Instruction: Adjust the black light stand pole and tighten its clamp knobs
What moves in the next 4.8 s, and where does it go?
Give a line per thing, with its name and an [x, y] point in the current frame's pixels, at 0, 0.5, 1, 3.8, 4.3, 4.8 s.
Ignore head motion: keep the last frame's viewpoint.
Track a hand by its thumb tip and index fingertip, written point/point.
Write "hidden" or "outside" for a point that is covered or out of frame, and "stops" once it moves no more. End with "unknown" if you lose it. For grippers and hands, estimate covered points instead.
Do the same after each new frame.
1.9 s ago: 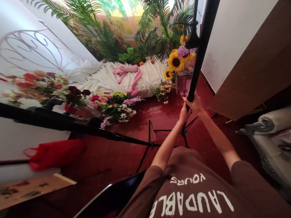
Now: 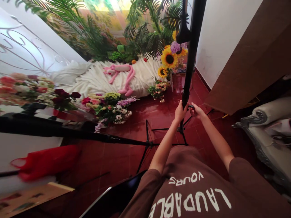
black light stand pole: [81, 134] [81, 134] [77, 139] [75, 146] [79, 144] [95, 141]
left hand: [188, 105]/[186, 102] [118, 144]/[122, 142] [85, 142]/[102, 133] unknown
right hand: [191, 103]/[191, 109] [178, 123]/[176, 126] [142, 135]/[141, 140] [106, 141]/[117, 147] [110, 143]/[110, 141] [145, 132]/[142, 134]

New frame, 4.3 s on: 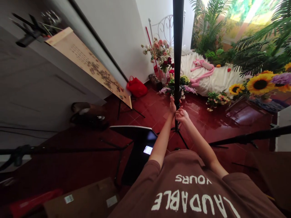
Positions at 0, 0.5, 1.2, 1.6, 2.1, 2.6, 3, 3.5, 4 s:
black light stand pole: [255, 136] [255, 136] [255, 136] [259, 132] [261, 131] [266, 130] [270, 131] [264, 131] [266, 132]
left hand: [173, 96]/[181, 101] [173, 109]/[177, 109] [242, 136]/[242, 133] [255, 143]/[252, 137] [254, 143]/[252, 137] [250, 142]/[251, 133] [251, 139]/[251, 135] stops
right hand: [179, 109]/[181, 108] [201, 124]/[198, 123] [261, 150]/[249, 148] [258, 146]/[253, 147] [267, 147]/[262, 146] [251, 126]/[247, 130] [282, 114]/[275, 122] [266, 141]/[271, 135] [260, 146]/[258, 143]

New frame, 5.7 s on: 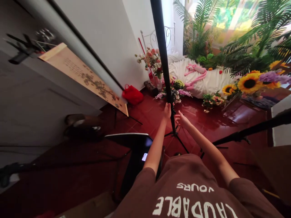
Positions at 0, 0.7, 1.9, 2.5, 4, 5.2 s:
black light stand pole: [252, 130] [252, 130] [252, 130] [252, 130] [264, 125] [264, 125]
left hand: [168, 103]/[172, 104] [170, 105]/[171, 105] [168, 91]/[170, 95] [168, 93]/[170, 94] [244, 132]/[245, 132] [245, 135]/[244, 134]
right hand: [178, 112]/[177, 117] [172, 113]/[175, 114] [174, 111]/[175, 112] [174, 111]/[173, 111] [250, 140]/[247, 140] [290, 120]/outside

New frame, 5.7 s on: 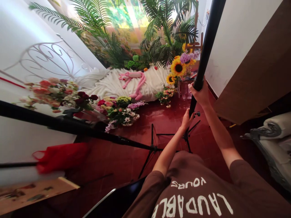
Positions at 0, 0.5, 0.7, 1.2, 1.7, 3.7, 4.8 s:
black light stand pole: [93, 133] [93, 133] [93, 133] [93, 133] [93, 133] [95, 137] [92, 140]
left hand: [194, 113]/[193, 111] [194, 113]/[193, 110] [194, 113]/[192, 109] [194, 113]/[192, 111] [195, 113]/[192, 111] [108, 140]/[115, 135] [99, 146]/[115, 135]

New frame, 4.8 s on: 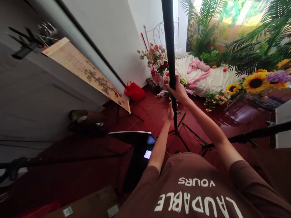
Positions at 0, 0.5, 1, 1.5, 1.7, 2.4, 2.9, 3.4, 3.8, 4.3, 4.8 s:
black light stand pole: [257, 133] [257, 133] [257, 133] [257, 133] [257, 133] [257, 133] [260, 131] [262, 130] [263, 130] [263, 130] [267, 129]
right hand: [166, 87]/[169, 78] [169, 99]/[173, 90] [176, 114]/[179, 108] [178, 111]/[179, 109] [179, 110]/[180, 111] [211, 136]/[210, 137] [257, 149]/[254, 145] [254, 146]/[254, 142] [253, 145]/[257, 144] [248, 137]/[252, 135] [254, 125]/[254, 129]

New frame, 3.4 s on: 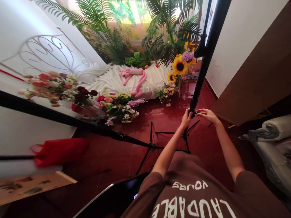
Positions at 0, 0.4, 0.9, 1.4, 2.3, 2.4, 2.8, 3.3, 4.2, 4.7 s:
left hand: [192, 112]/[192, 109] [192, 112]/[191, 109] [191, 112]/[191, 109] [192, 112]/[192, 109] [193, 109]/[193, 111] [193, 110]/[193, 111] [193, 110]/[193, 110] [191, 113]/[191, 110] [115, 145]/[121, 143] [107, 135]/[114, 131]
right hand: [197, 115]/[197, 111] [197, 115]/[198, 112] [190, 112]/[192, 108] [187, 101]/[189, 104] [199, 114]/[199, 110] [199, 114]/[199, 111] [199, 111]/[200, 110] [200, 111]/[197, 113] [160, 132]/[162, 133] [122, 134]/[120, 141]

